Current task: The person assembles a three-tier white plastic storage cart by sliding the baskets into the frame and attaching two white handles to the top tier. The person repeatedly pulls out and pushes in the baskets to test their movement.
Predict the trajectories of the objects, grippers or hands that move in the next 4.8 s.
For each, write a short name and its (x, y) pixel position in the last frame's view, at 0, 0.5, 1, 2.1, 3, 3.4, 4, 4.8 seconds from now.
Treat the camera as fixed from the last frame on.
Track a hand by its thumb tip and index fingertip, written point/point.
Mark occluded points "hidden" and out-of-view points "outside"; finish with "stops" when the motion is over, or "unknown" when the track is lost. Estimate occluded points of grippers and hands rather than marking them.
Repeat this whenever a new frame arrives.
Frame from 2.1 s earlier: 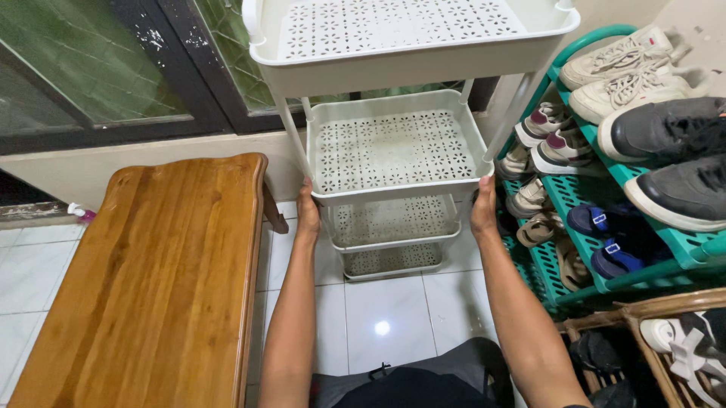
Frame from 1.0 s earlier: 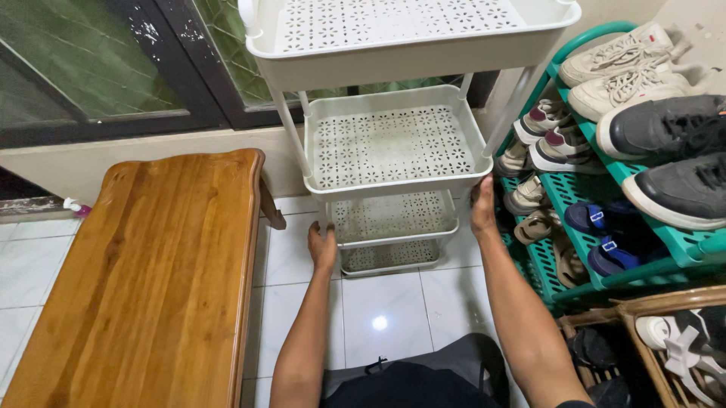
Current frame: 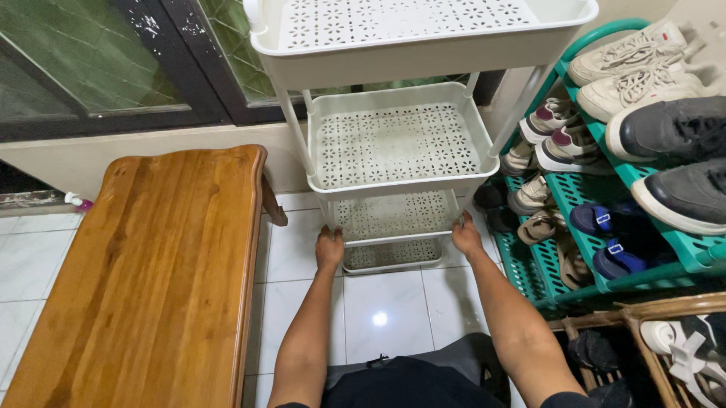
right hand: (454, 218)/(462, 202) (453, 222)/(460, 204) (455, 224)/(461, 208) (453, 224)/(457, 207) (454, 223)/(456, 208) (453, 222)/(455, 207) (454, 223)/(457, 208) (449, 242)/(453, 229)

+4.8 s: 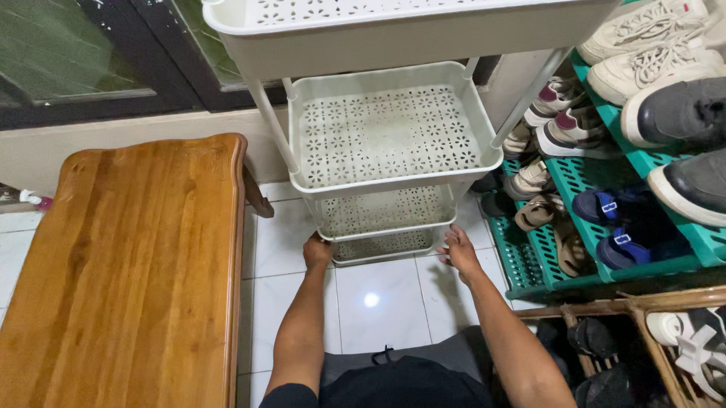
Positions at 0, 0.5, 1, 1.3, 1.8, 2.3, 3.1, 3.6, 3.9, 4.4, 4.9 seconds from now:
white plastic tiered storage cart: (389, 139) (391, 138) (389, 137) (390, 137) (391, 135) (391, 138) (389, 140) (401, 146) (404, 139) stops
left hand: (330, 233)/(325, 228) (331, 237)/(326, 228) (330, 236)/(326, 229) (321, 248)/(306, 231) (340, 233)/(312, 213) (338, 233)/(309, 214) (337, 236)/(309, 216) (324, 231)/(309, 212) (308, 148)/(291, 133) (303, 123)/(303, 137) outside
right hand: (448, 238)/(451, 223) (444, 255)/(446, 243) (440, 261)/(442, 251) (444, 248)/(445, 235) (443, 224)/(450, 209) (445, 221)/(449, 218) (446, 224)/(452, 215) (536, 148)/(527, 143) (536, 117)/(519, 107) (529, 117)/(516, 110) (528, 119)/(515, 114)

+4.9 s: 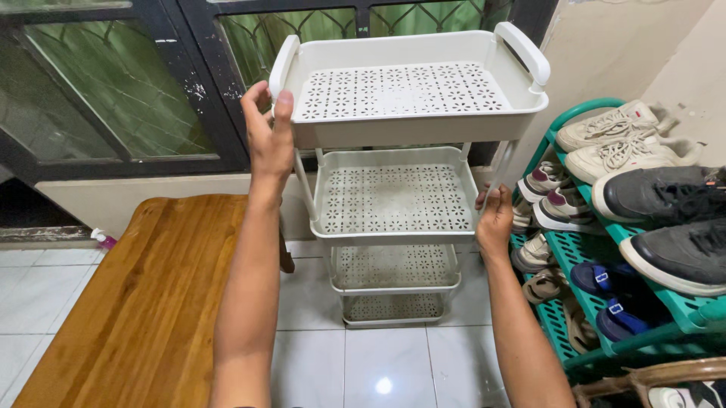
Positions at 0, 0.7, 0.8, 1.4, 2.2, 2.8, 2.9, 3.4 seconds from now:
left hand: (285, 95)/(268, 84) (287, 87)/(266, 73) (318, 103)/(276, 65) (355, 130)/(367, 105) (382, 236)/(370, 218) (368, 243)/(361, 237) stops
right hand: (493, 190)/(485, 186) (501, 178)/(503, 168) (524, 164)/(537, 147) (444, 139)/(462, 102) (434, 218)/(442, 202) (432, 236)/(437, 232) stops

